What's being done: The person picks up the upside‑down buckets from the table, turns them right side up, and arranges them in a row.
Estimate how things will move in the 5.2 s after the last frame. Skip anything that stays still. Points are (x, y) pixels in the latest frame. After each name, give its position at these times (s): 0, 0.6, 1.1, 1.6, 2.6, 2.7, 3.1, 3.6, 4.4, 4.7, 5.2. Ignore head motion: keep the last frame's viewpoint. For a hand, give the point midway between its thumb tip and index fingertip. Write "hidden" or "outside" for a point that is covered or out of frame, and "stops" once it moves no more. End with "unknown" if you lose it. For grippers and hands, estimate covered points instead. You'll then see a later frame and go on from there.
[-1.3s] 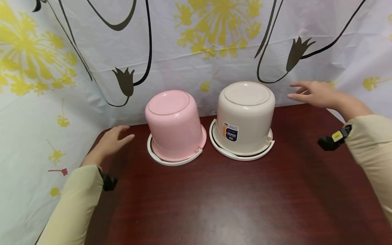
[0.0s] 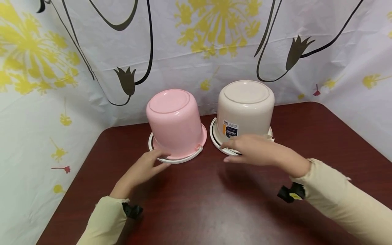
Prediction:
pink plastic bucket: (176, 125) (176, 125) (176, 125) (176, 125) (175, 125) (175, 126) (174, 125) (174, 122) (172, 116) (170, 111) (169, 107)
left hand: (174, 160) (169, 157) (166, 155) (168, 160) (168, 161) (168, 161) (166, 160) (165, 156) (161, 149) (159, 145) (158, 139)
right hand: (227, 155) (204, 148) (204, 145) (207, 144) (207, 146) (207, 145) (206, 144) (205, 141) (206, 133) (206, 129) (207, 119)

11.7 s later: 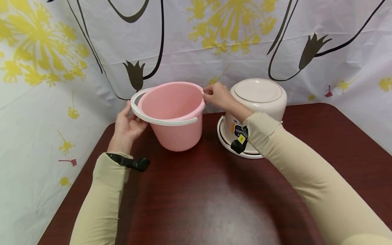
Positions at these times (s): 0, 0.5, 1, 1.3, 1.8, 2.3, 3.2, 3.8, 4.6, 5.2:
left hand: (139, 101) (138, 103) (138, 109) (141, 115) (148, 123) (149, 123) (149, 138) (177, 150) (219, 146) (238, 145)
right hand: (206, 92) (205, 92) (205, 93) (205, 94) (205, 94) (205, 94) (215, 103) (241, 123) (277, 132) (290, 126)

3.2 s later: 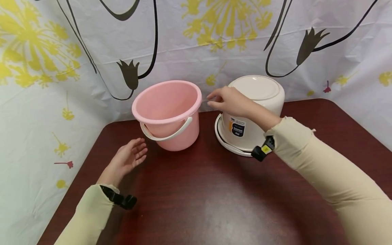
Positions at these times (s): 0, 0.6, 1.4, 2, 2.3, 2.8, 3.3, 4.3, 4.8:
left hand: (145, 139) (174, 150) (216, 146) (236, 143) (240, 143) (244, 148) (243, 152) (245, 151) (248, 151)
right hand: (211, 102) (239, 122) (275, 129) (288, 123) (287, 119) (282, 117) (281, 120) (281, 126) (283, 126)

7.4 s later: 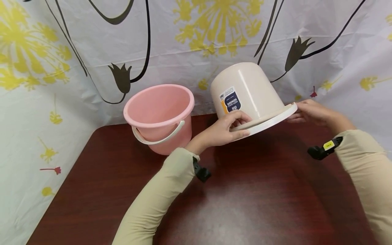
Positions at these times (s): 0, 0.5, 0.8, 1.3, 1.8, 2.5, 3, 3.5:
beige plastic bucket with label: (250, 101) (248, 105) (247, 108) (248, 113) (249, 110) (249, 103) stops
left hand: (254, 129) (249, 121) (244, 116) (233, 109) (224, 103) (217, 98) stops
right hand: (292, 107) (293, 103) (293, 99) (292, 96) (290, 98) (290, 100) (288, 109) (288, 113)

